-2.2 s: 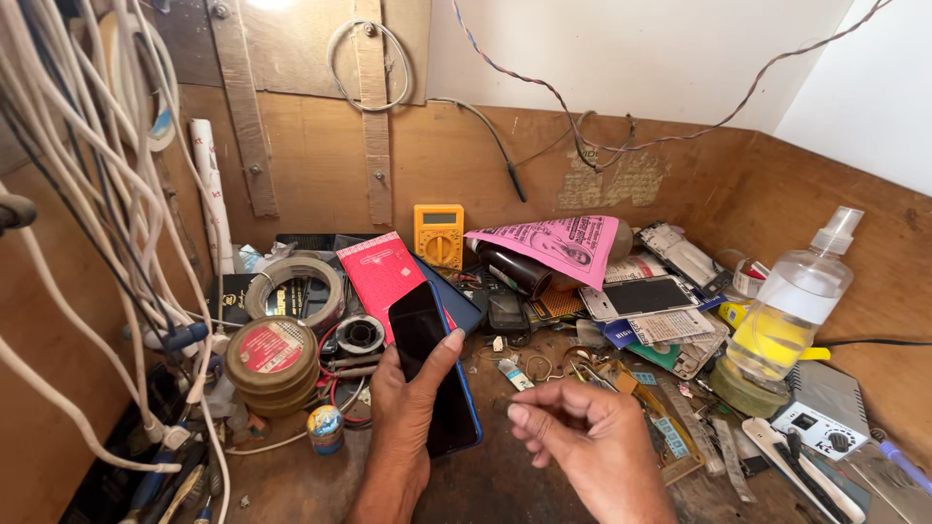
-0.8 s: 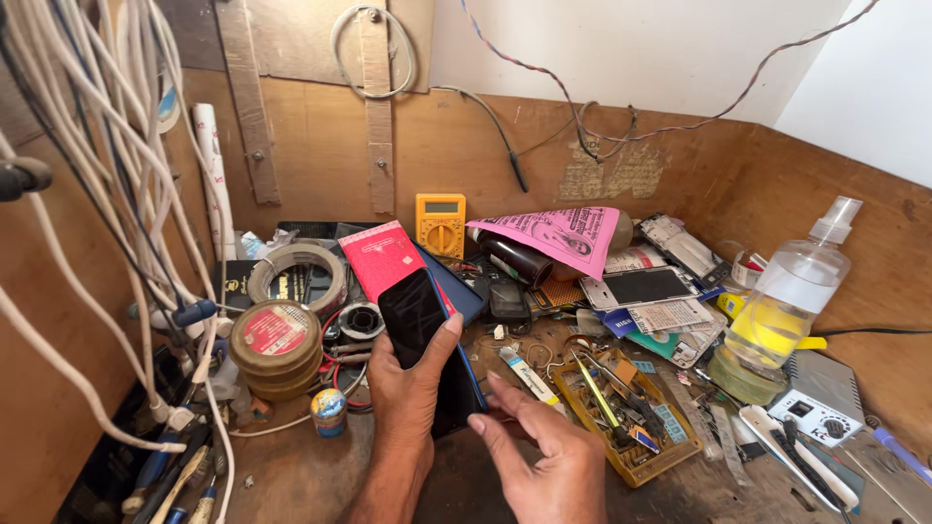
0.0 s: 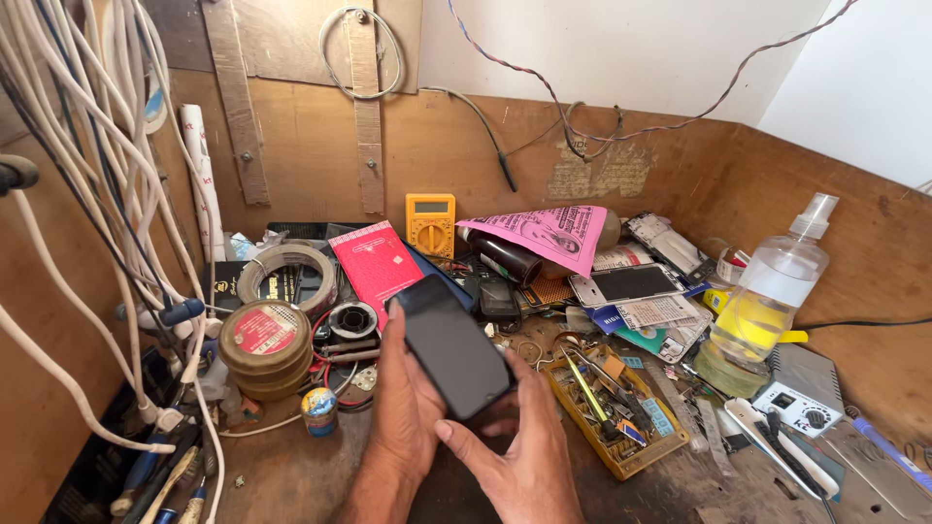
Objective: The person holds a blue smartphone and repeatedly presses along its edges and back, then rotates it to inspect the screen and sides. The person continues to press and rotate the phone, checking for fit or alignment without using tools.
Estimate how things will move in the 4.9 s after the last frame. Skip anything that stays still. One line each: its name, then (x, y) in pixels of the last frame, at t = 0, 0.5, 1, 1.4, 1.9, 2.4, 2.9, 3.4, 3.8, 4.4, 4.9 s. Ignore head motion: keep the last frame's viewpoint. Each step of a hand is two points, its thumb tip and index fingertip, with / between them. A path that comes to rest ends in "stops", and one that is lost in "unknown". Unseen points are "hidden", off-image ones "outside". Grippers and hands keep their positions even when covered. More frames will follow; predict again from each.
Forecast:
blue smartphone: (450, 348) (474, 333) (494, 350) (444, 369) (434, 371) (436, 373) (434, 374) (437, 376) stops
left hand: (388, 310)/(438, 304) (361, 305)/(444, 301) (451, 334)/(505, 340) (407, 307)/(475, 330) (397, 300)/(460, 331) (391, 302)/(465, 330) (385, 303)/(465, 331) (386, 303)/(466, 332) (362, 314)/(468, 329) (364, 319)/(443, 318) (365, 316)/(446, 315)
right hand: (446, 422)/(507, 347) (513, 372)/(545, 314) (546, 317)/(564, 280) (527, 332)/(538, 303) (500, 360)/(512, 324) (500, 373)/(500, 337) (498, 372)/(501, 341) (501, 371)/(502, 341) (505, 357)/(501, 341) (502, 362)/(498, 347) (495, 366)/(494, 346)

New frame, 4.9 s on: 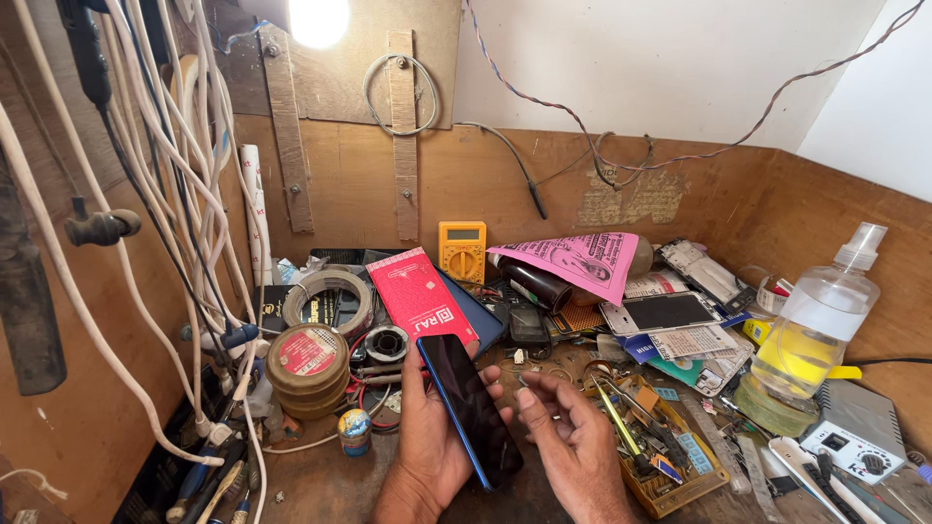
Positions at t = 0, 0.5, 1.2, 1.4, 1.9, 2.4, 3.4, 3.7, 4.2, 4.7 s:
blue smartphone: (469, 410) (464, 401) (468, 400) (484, 416) (503, 402) (483, 384) (481, 407) stops
left hand: (402, 344)/(478, 344) (403, 347)/(473, 355) (413, 350)/(475, 350) (429, 348)/(503, 358) (428, 338)/(524, 368) (394, 339)/(413, 331) (430, 341)/(419, 350) stops
right hand: (526, 396)/(525, 375) (482, 446)/(501, 382) (482, 448)/(509, 377) (527, 398)/(533, 360) (555, 348)/(549, 344) (549, 392)/(556, 384) (539, 413)/(532, 397) (537, 410)/(530, 394) (547, 407)/(537, 387) (536, 419)/(536, 373)

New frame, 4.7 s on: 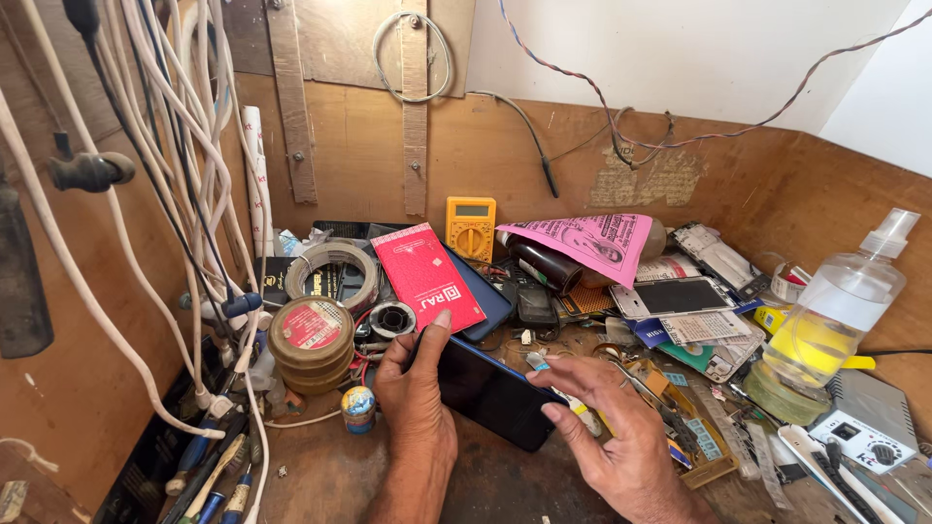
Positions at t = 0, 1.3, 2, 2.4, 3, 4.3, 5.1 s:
blue smartphone: (494, 392) (490, 392) (494, 395) (491, 398) (495, 396) (496, 390) (548, 349)
left hand: (439, 322)/(427, 333) (438, 323)/(428, 336) (439, 324)/(431, 332) (438, 327)/(428, 335) (440, 323)/(430, 333) (433, 318)/(424, 332) (452, 321)/(510, 335)
right hand: (550, 408)/(552, 359) (557, 417)/(566, 361) (538, 429)/(550, 364) (536, 427)/(539, 371) (557, 422)/(563, 369) (593, 406)/(587, 366) (646, 323)/(609, 340)

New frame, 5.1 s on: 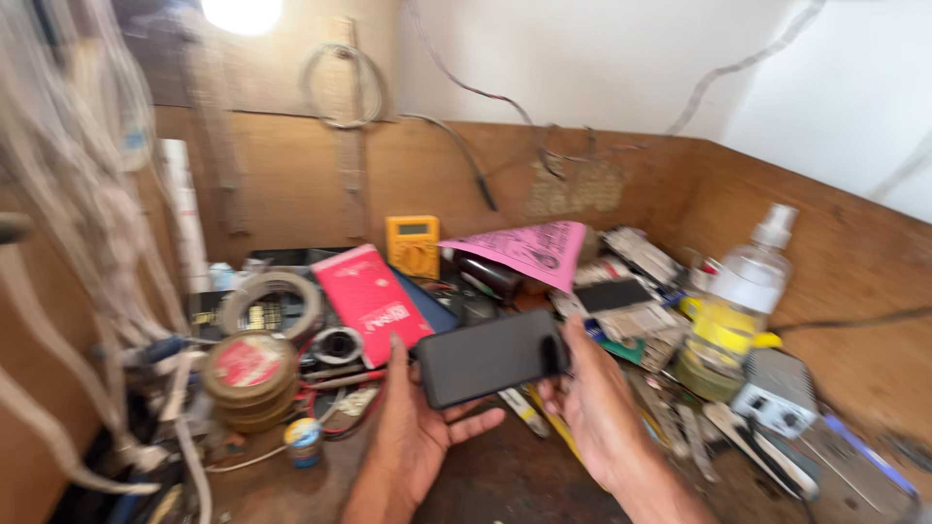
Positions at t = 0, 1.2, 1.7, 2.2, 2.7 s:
blue smartphone: (492, 358) (584, 370) (852, 408) (781, 431) (506, 438)
left hand: (396, 340)/(456, 348) (461, 400)/(446, 370) (557, 436)/(537, 370) (568, 413)/(550, 381) (434, 404)/(504, 396)
right hand: (579, 325)/(549, 344) (547, 353)/(545, 361) (814, 431)/(806, 375) (747, 456)/(755, 389) (492, 446)/(527, 371)

